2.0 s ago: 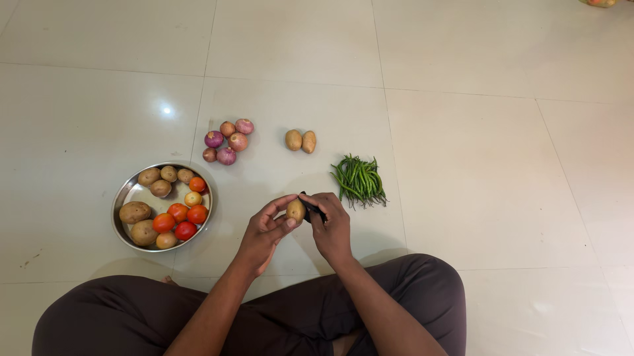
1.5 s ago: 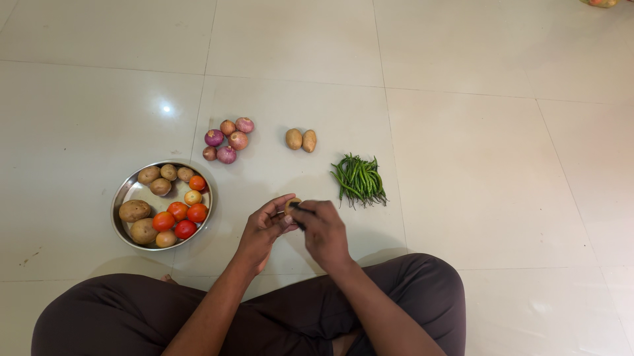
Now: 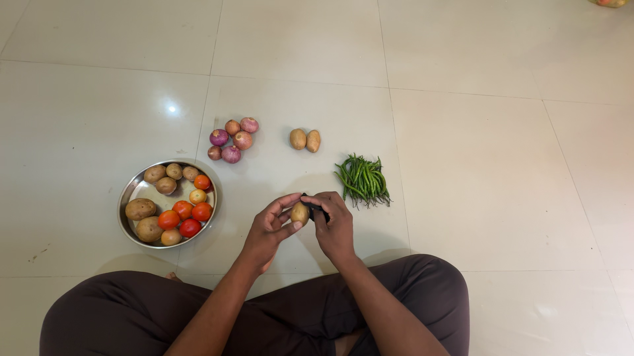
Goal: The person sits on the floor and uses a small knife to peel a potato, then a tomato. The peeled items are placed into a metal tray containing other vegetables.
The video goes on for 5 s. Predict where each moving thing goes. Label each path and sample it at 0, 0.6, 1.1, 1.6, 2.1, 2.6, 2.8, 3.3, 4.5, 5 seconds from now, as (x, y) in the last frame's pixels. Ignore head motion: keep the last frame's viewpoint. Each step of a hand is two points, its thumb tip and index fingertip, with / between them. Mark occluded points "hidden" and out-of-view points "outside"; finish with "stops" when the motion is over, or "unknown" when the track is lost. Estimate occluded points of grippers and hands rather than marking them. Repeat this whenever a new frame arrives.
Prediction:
small oval potato: (299, 214) (297, 213) (296, 215) (290, 203) (297, 207) stops
small black cloth: (315, 209) (311, 210) (308, 210) (325, 210) (314, 209) (314, 211) (300, 217) (309, 210) (319, 212) (303, 213)
left hand: (301, 226)/(299, 197) (302, 228)/(302, 196) (301, 230)/(301, 199) (294, 217)/(292, 188) (298, 218)/(296, 192) (293, 214)/(294, 198) (293, 213)/(294, 196) (294, 214)/(287, 195) (284, 203)/(287, 197) (293, 214)/(296, 197)
right hand: (316, 210)/(304, 197) (314, 212)/(302, 200) (313, 218)/(301, 201) (324, 213)/(316, 201) (315, 211)/(306, 194) (315, 213)/(307, 197) (309, 226)/(296, 207) (313, 217)/(302, 196) (317, 212)/(312, 205) (309, 218)/(298, 203)

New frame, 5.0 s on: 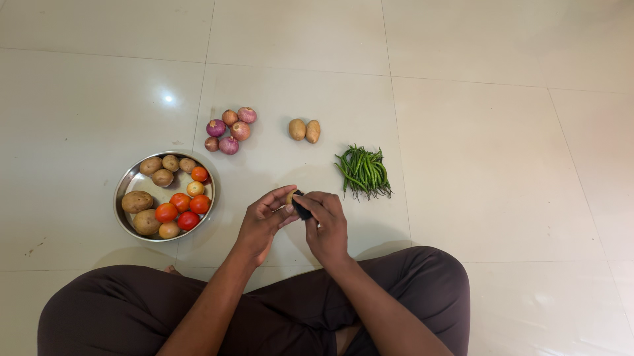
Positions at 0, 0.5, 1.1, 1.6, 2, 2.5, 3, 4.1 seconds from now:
small black cloth: (302, 206) (296, 213) (302, 204) (311, 202) (306, 207) (307, 207) (309, 204) (321, 200)
left hand: (292, 207)/(295, 190) (292, 213)/(294, 185) (290, 204)/(291, 193) (300, 213)/(301, 199) (300, 212)/(299, 197) (299, 214)/(298, 185) (298, 218)/(297, 189) (304, 225)/(301, 194)
right hand: (308, 211)/(297, 196) (306, 217)/(290, 204) (311, 209)/(298, 194) (318, 205)/(302, 192) (312, 209)/(298, 199) (315, 211)/(301, 196) (316, 211)/(303, 194) (323, 201)/(312, 189)

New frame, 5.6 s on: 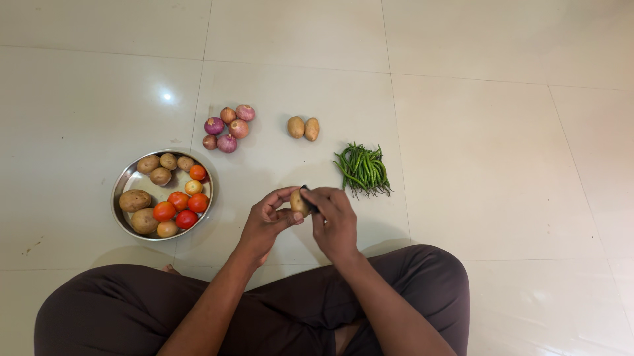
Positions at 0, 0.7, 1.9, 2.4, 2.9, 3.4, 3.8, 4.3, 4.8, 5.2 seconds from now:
left hand: (302, 215)/(300, 191) (304, 222)/(301, 192) (281, 195)/(295, 182) (295, 211)/(296, 187) (302, 221)/(303, 191) (302, 219)/(299, 191) (297, 207)/(295, 195) (302, 214)/(297, 194) (301, 218)/(298, 189) (305, 220)/(304, 189)
right hand: (317, 207)/(306, 190) (318, 202)/(306, 188) (322, 199)/(314, 183) (318, 203)/(308, 186) (321, 200)/(308, 188) (321, 202)/(305, 191) (315, 214)/(300, 201) (320, 202)/(308, 188) (327, 196)/(317, 183) (322, 198)/(310, 186)

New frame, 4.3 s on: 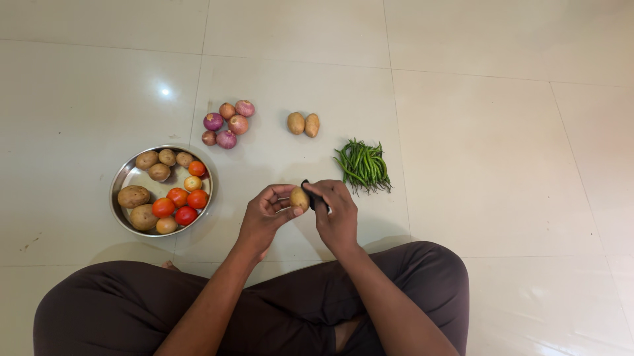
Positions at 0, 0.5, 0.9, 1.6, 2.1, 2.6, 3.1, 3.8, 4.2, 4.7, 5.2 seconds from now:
small oval potato: (299, 200) (300, 197) (305, 200) (298, 199) (296, 200) (294, 195) (298, 201) (290, 188) (295, 193) (300, 203) (303, 205)
left hand: (302, 211)/(297, 190) (301, 214)/(298, 185) (305, 216)/(304, 185) (299, 216)/(298, 182) (299, 217)/(297, 186) (298, 213)/(296, 181) (300, 218)/(300, 186) (293, 206)/(285, 175) (298, 212)/(291, 181) (300, 210)/(297, 196) (302, 214)/(300, 196)

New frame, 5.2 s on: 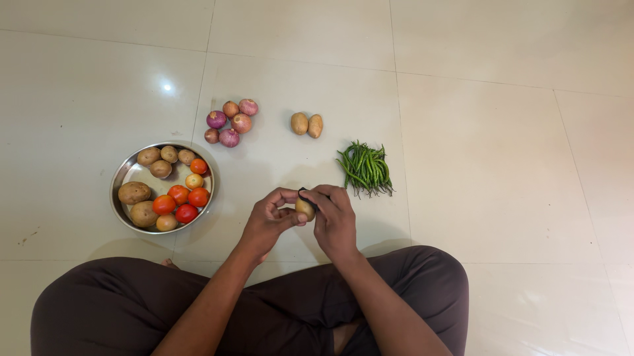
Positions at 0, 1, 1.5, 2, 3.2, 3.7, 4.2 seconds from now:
small oval potato: (305, 208) (298, 196) (303, 205) (289, 191) (302, 202) stops
left hand: (305, 216)/(302, 198) (299, 213)/(295, 184) (301, 220)/(306, 190) (280, 191)/(280, 179) (303, 213)/(301, 190) stops
right hand: (321, 206)/(305, 191) (319, 202)/(308, 184) (320, 204)/(303, 190) (321, 202)/(316, 182) stops

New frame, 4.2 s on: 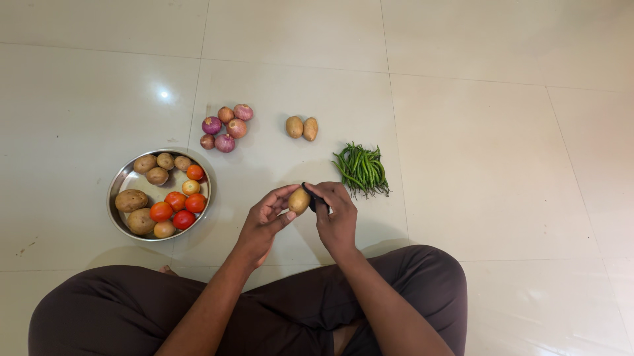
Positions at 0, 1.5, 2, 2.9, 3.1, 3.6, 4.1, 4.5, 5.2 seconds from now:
small oval potato: (298, 201) (296, 201) (294, 200) (294, 200) (295, 202) (293, 200) (290, 197) (290, 196) (275, 209)
small black cloth: (314, 198) (305, 201) (306, 200) (305, 206) (308, 201) (302, 206) (311, 201) (303, 209) (305, 203)
left hand: (297, 215)/(298, 188) (296, 212)/(298, 188) (297, 218)/(297, 186) (298, 214)/(294, 187) (297, 217)/(296, 190) (295, 215)/(294, 187) (289, 203)/(289, 183) (289, 203)/(290, 187) (298, 209)/(292, 207)
right hand: (318, 198)/(307, 183) (314, 205)/(300, 191) (313, 206)/(300, 191) (310, 209)/(298, 193) (314, 204)/(301, 190) (309, 211)/(296, 197) (314, 205)/(305, 189) (310, 216)/(293, 199) (308, 198)/(305, 197)

